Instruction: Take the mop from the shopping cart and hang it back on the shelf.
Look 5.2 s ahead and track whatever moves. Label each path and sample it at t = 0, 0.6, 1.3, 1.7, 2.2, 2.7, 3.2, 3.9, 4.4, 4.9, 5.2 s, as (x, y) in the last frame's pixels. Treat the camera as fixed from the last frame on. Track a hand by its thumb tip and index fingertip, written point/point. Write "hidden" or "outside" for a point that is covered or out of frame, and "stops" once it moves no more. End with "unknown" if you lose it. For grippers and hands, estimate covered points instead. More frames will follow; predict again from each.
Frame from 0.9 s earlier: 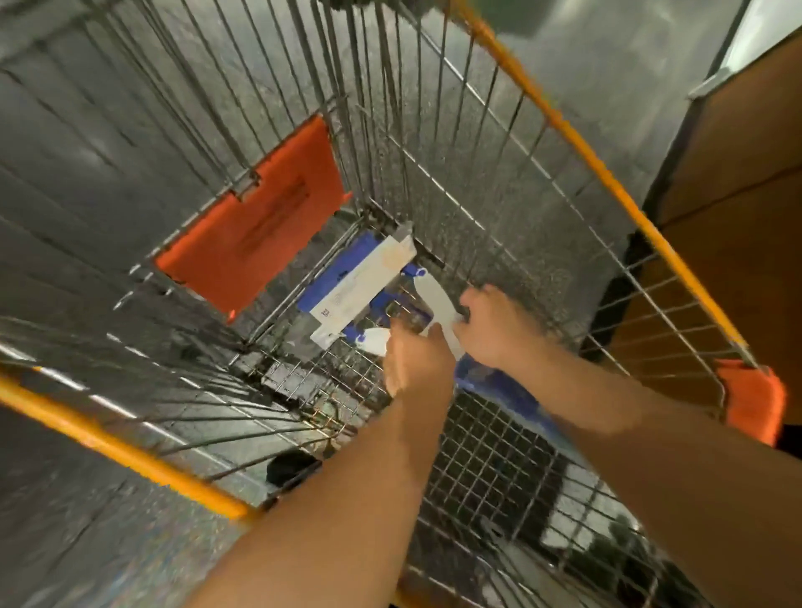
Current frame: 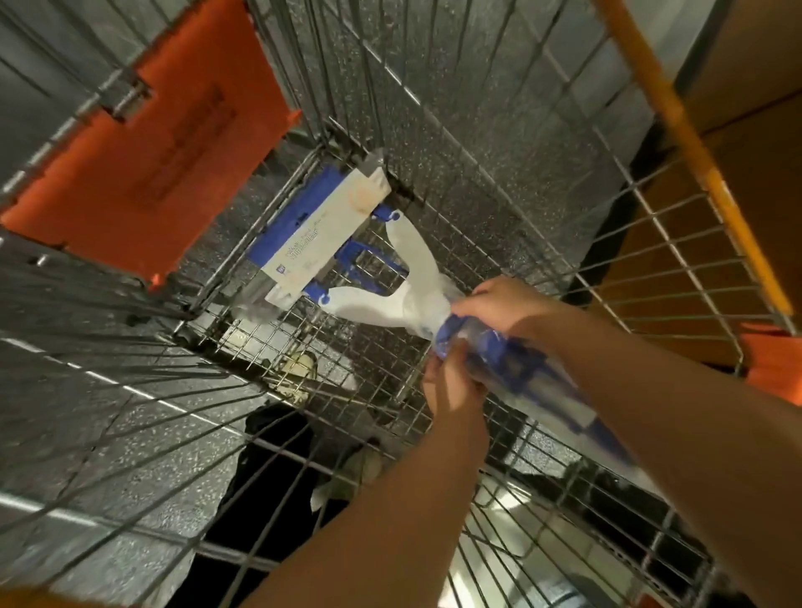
blue and white sponge mop: (436, 320) (454, 288) hidden hidden hidden hidden hidden hidden hidden hidden hidden
left hand: (467, 348)/(465, 343) (465, 319)/(485, 321) outside unknown
right hand: (450, 308)/(461, 320) (481, 288)/(490, 291) unknown

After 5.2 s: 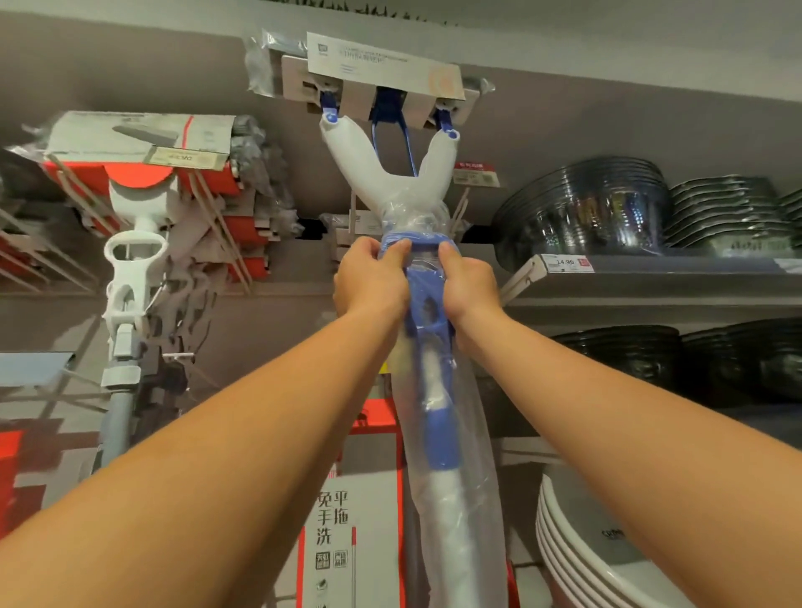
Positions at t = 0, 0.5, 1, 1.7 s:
blue and white sponge mop: (415, 226) (422, 229) (422, 241) (427, 279)
left hand: (401, 236)/(397, 259) (415, 234)/(409, 252) (421, 248)/(413, 265) (423, 290)/(418, 291)
right hand: (438, 243)/(421, 274) (440, 244)/(426, 263) (440, 257)/(425, 269) (447, 287)/(434, 302)

